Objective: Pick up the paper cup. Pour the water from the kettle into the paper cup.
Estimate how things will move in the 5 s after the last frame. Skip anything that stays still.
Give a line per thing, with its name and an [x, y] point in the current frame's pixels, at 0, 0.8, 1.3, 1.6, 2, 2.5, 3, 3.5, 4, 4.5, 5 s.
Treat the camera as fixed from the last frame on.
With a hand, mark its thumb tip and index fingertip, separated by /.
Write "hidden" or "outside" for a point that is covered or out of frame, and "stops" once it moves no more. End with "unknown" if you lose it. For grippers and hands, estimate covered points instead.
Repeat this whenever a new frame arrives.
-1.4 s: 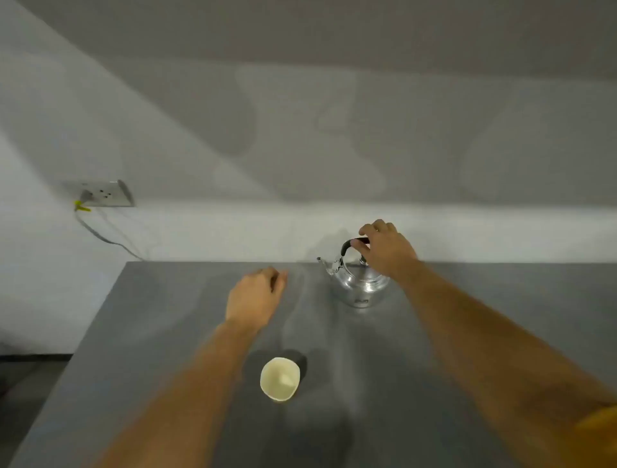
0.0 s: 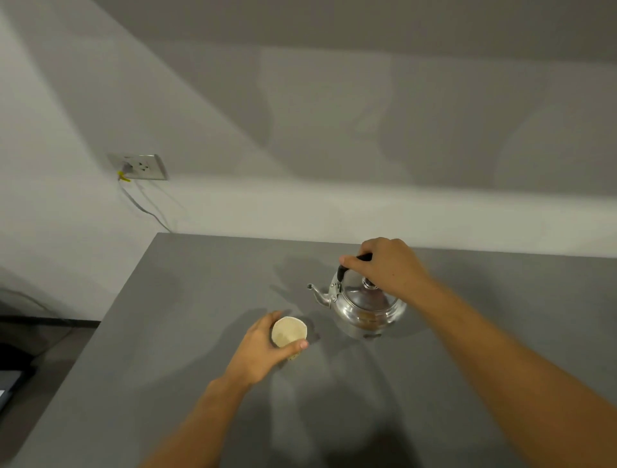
silver metal kettle with black handle: [366, 303] [357, 315] [362, 308] [364, 306] [366, 302] [365, 300] [367, 299] [366, 297] [367, 297] [364, 304] [363, 330]
left hand: [308, 345]/[291, 317] [310, 353]/[291, 329] [311, 355]/[292, 331] stops
right hand: [342, 256]/[362, 268] [305, 294]/[331, 299] [302, 299]/[323, 305] [302, 299]/[322, 304] [303, 296]/[322, 301] [301, 295]/[318, 300] [305, 295]/[318, 300] [303, 295]/[316, 300] [304, 297]/[316, 301] [304, 296]/[321, 302] [325, 296]/[350, 303]

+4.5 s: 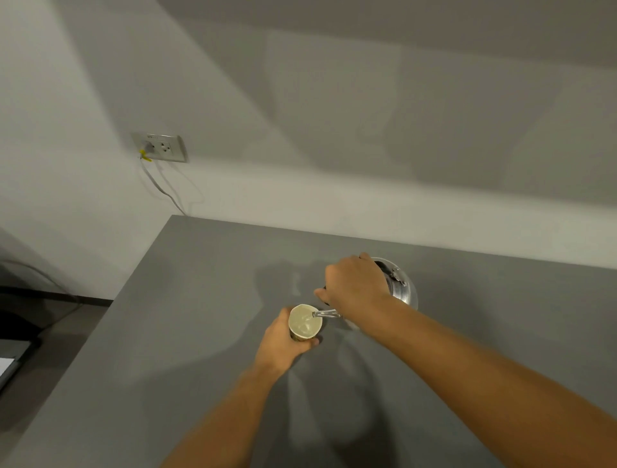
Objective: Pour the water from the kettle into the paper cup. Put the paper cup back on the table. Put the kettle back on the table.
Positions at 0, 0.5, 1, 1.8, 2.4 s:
silver metal kettle with black handle: [380, 294] [377, 320] [397, 325] [397, 242] [395, 247]
left hand: [321, 344]/[306, 317] [322, 345]/[305, 314] [311, 295]/[309, 297] [326, 213]/[325, 229] [329, 211]/[325, 229]
right hand: [321, 283]/[339, 289] [341, 284]/[367, 292] [378, 272]/[411, 282] [399, 205]/[410, 218] [395, 201]/[398, 213]

